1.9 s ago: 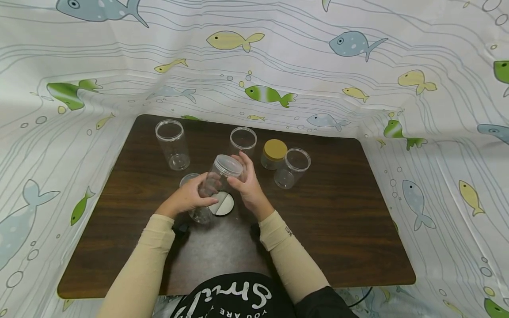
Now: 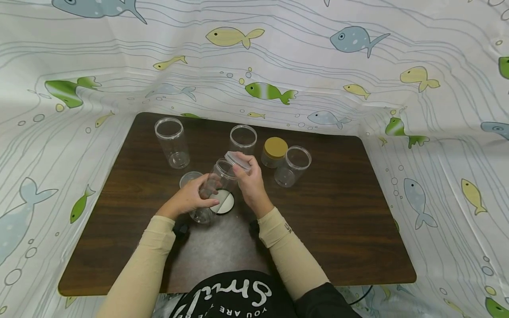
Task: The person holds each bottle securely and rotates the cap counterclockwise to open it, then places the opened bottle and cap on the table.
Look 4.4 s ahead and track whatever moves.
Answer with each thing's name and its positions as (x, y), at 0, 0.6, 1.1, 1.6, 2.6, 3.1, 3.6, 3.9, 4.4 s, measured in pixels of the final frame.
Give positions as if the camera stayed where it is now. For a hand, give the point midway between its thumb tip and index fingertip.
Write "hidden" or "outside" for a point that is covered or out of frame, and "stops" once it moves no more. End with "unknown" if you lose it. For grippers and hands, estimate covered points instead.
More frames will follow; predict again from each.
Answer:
tall clear plastic jar: (216, 181) (216, 180) (211, 179) (201, 180) (190, 190) stops
clear plastic lid: (238, 162) (248, 157) (248, 159) (245, 162) (237, 168) (228, 173) (224, 176) stops
left hand: (215, 191) (212, 190) (206, 187) (198, 185) (189, 194) stops
right hand: (230, 160) (248, 152) (247, 153) (243, 155) (235, 161) (222, 168) (219, 178) (218, 178) (222, 172)

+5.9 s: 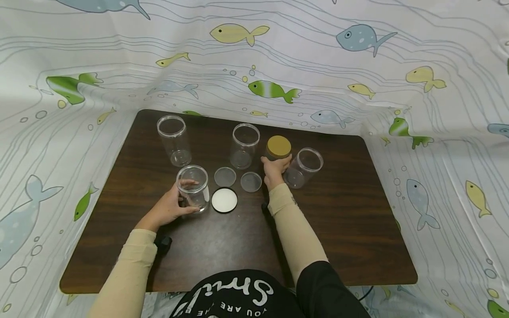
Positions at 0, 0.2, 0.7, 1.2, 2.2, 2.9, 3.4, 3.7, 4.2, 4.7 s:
short clear plastic jar: (275, 158) (276, 158) (275, 159) (273, 162) (262, 162) (247, 167) (241, 165) (239, 165) (239, 168) (243, 166)
mustard yellow lid: (278, 146) (279, 146) (277, 146) (275, 150) (260, 146) (241, 150) (232, 148) (228, 147) (229, 151) (234, 148)
left hand: (191, 196) (192, 196) (192, 196) (190, 193) (181, 146) (227, 152) (226, 151) (226, 148) (228, 152) (233, 149)
right hand: (274, 155) (275, 153) (273, 151) (270, 155) (257, 154) (241, 157) (232, 157) (229, 155) (230, 158) (234, 158)

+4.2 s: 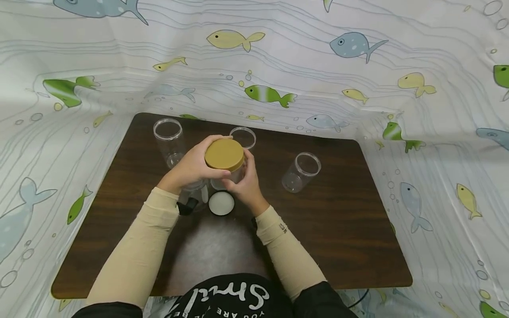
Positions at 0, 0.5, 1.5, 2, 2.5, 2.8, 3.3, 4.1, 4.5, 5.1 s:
tall clear plastic jar: (195, 191) (195, 191) (195, 191) (195, 191) (195, 191) (195, 191) (195, 191) (183, 185) stops
short clear plastic jar: (234, 170) (238, 169) (250, 179) (247, 180) (246, 183) (246, 183) (243, 183) (236, 180) (235, 180) (240, 186)
mustard yellow lid: (224, 154) (229, 150) (241, 164) (237, 167) (239, 170) (238, 171) (236, 172) (226, 169) (227, 169) (232, 172)
left hand: (223, 155) (228, 152) (239, 164) (235, 167) (237, 170) (237, 171) (234, 172) (223, 169) (224, 168) (231, 174)
right hand: (225, 161) (229, 161) (244, 172) (240, 176) (241, 178) (242, 179) (236, 182) (232, 176) (228, 178) (232, 183)

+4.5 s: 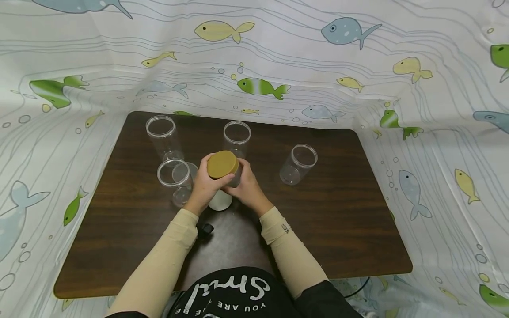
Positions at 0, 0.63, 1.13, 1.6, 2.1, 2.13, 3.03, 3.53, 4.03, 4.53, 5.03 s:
short clear plastic jar: (231, 176) (236, 181) (238, 181) (237, 174) (240, 174) (239, 174) (236, 178) (235, 177) (237, 187) (237, 184) (240, 179)
mustard yellow lid: (222, 164) (227, 168) (231, 166) (229, 162) (228, 164) (228, 164) (226, 167) (227, 163) (231, 171) stops
right hand: (223, 174) (227, 179) (230, 175) (231, 171) (231, 172) (231, 172) (228, 176) (229, 173) (229, 179) (231, 178) (234, 175)

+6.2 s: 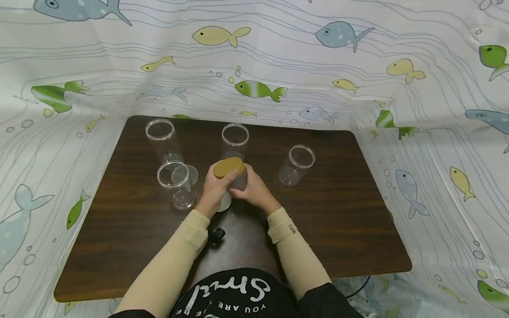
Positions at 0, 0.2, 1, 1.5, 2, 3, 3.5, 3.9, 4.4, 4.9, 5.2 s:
short clear plastic jar: (236, 180) (236, 180) (240, 193) (239, 184) (239, 186) (238, 187) (240, 186) (240, 200) (238, 186) (237, 192) (240, 202)
mustard yellow lid: (228, 168) (228, 167) (232, 176) (230, 169) (232, 169) (230, 172) (232, 170) (233, 182) (229, 172) (230, 175) (232, 183)
left hand: (226, 166) (226, 166) (226, 172) (228, 168) (222, 168) (228, 172) (227, 170) (229, 181) (226, 172) (224, 173) (226, 182)
right hand: (230, 177) (230, 177) (235, 185) (230, 178) (232, 179) (230, 181) (232, 180) (236, 193) (230, 181) (231, 184) (236, 195)

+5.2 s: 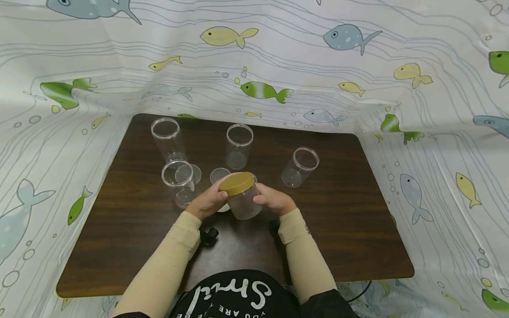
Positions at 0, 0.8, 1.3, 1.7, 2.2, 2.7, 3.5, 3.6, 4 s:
short clear plastic jar: (244, 202) (240, 185) (247, 202) (246, 211) (242, 199) (243, 190) (243, 187) (243, 186) (246, 183)
mustard yellow lid: (237, 183) (233, 172) (240, 184) (238, 193) (235, 182) (235, 174) (227, 172) (225, 172) (223, 172)
left hand: (231, 182) (229, 172) (229, 180) (232, 192) (234, 180) (232, 173) (216, 168) stops
right hand: (240, 196) (234, 181) (242, 195) (241, 202) (237, 191) (235, 184) (238, 184) stops

